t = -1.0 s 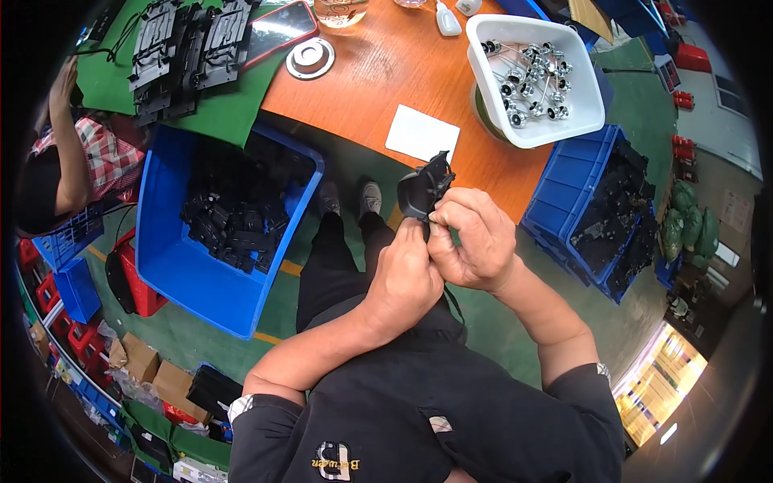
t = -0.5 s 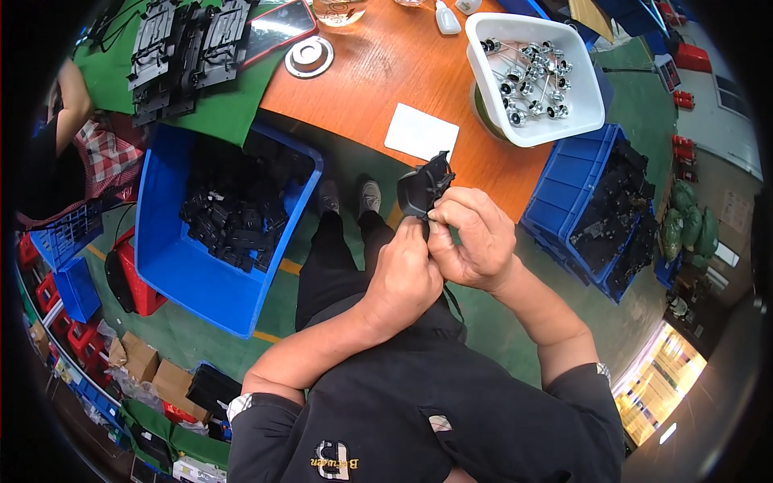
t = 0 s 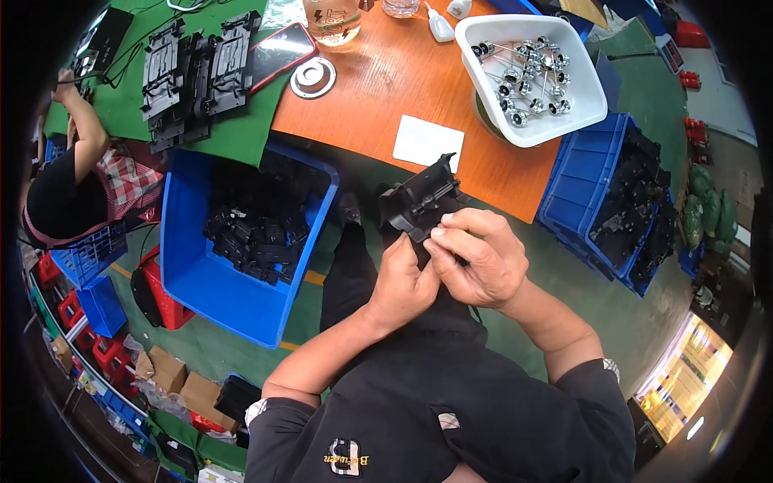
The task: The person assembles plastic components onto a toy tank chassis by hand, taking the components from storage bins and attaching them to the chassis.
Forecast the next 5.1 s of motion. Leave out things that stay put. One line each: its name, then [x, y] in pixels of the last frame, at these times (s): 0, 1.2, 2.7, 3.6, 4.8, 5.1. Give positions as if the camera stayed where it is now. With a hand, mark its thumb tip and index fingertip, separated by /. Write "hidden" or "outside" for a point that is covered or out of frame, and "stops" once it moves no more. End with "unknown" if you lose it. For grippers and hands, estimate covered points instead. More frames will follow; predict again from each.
black plastic toy chassis: [423, 203] [430, 221] [373, 228] [289, 237] [262, 203] [233, 111]
left hand: [440, 247]/[448, 231] [443, 268]/[445, 259] [415, 264]/[417, 245] [282, 267]/[276, 239] [273, 199]/[256, 186] [257, 124]/[202, 106]
right hand: [433, 241]/[441, 231] [436, 266]/[446, 262] [477, 266]/[498, 250] [373, 245]/[379, 240] [424, 233]/[433, 235] [441, 238]/[448, 241]

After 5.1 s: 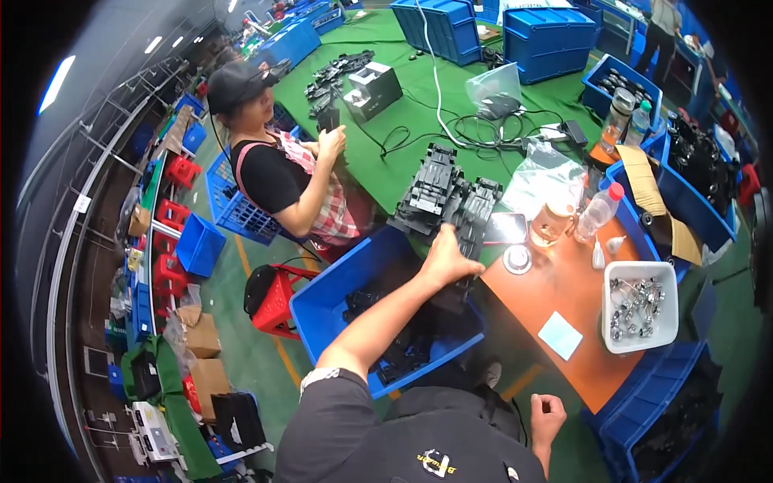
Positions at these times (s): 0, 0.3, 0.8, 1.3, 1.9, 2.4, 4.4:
black plastic toy chassis: [466, 248] [469, 215] [457, 201] [469, 205] stops
white paper card: [560, 336] [560, 336] [560, 336] [560, 336] [558, 330] [557, 345] outside
left hand: [481, 268]/[450, 229] [484, 229]/[459, 194] [472, 202]/[452, 186] [494, 275]/[485, 257] [372, 390]/[371, 396] [428, 286]/[432, 271] outside
right hand: [537, 397]/[539, 401] [527, 402]/[530, 405] [526, 416]/[527, 420] [551, 394]/[551, 396] [566, 339]/[584, 333] [573, 358]/[571, 353] outside

